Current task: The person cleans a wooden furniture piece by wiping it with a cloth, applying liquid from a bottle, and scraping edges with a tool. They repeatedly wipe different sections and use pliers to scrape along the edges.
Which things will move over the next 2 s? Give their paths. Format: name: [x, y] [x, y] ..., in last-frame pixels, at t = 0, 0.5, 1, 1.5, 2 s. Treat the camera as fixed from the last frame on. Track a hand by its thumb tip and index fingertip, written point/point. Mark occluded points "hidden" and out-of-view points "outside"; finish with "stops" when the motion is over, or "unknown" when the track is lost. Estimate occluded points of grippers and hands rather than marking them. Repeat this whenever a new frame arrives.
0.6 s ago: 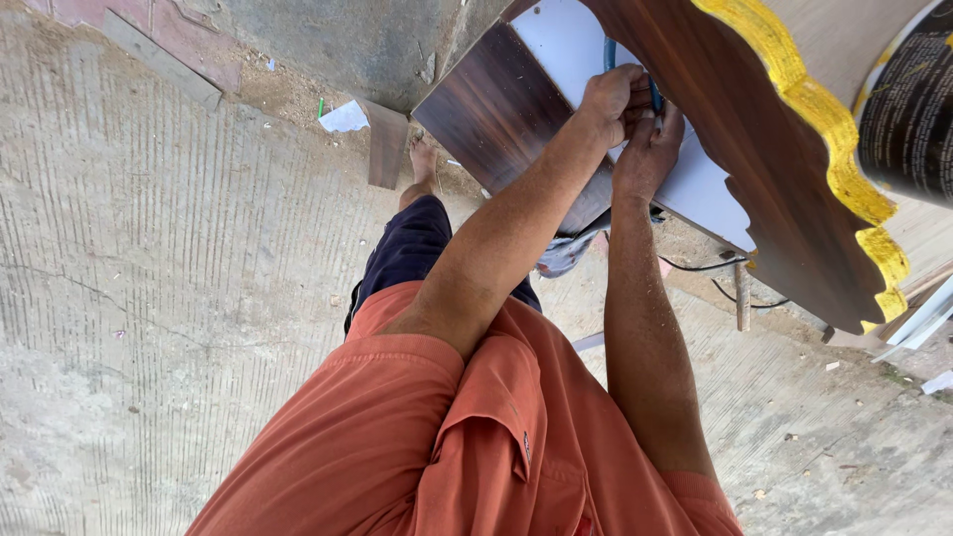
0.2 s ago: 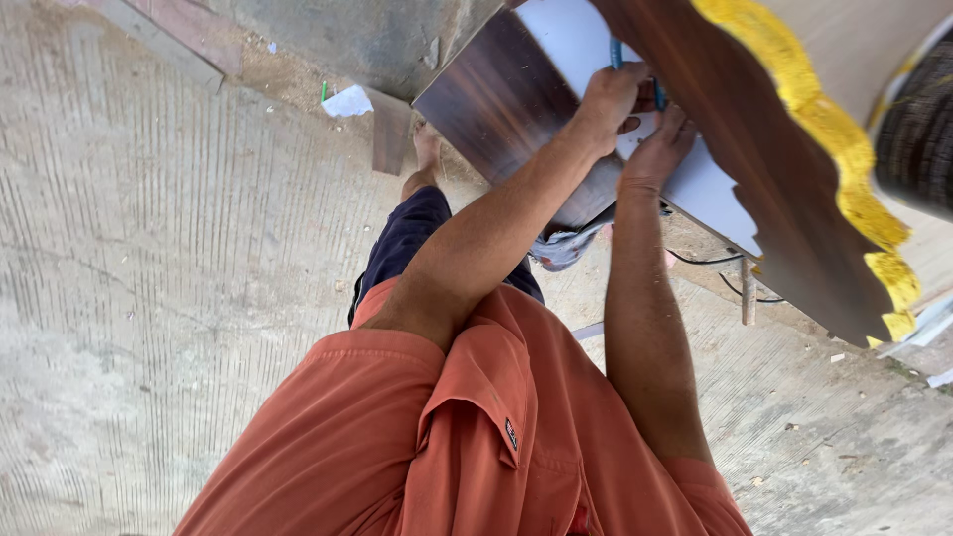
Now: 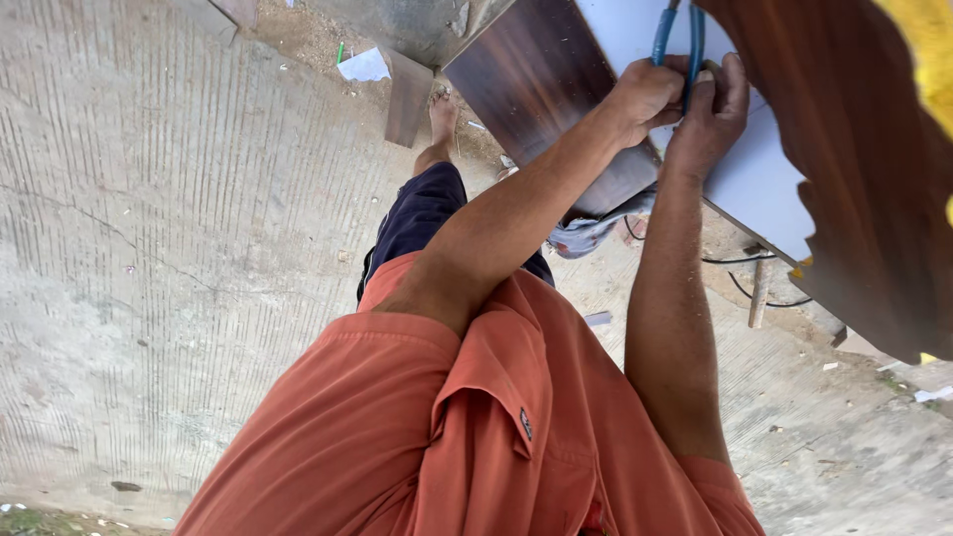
blue-handled pliers: [681, 30] [692, 25] [702, 12] stops
left hand: [703, 68]/[723, 60] [709, 53]/[733, 29] [726, 38]/[737, 50] [727, 55]/[744, 50] [722, 57]/[744, 68]
right hand: [722, 42]/[732, 22] [716, 26]/outside [724, 25]/outside [727, 31]/[733, 7] [724, 14]/outside

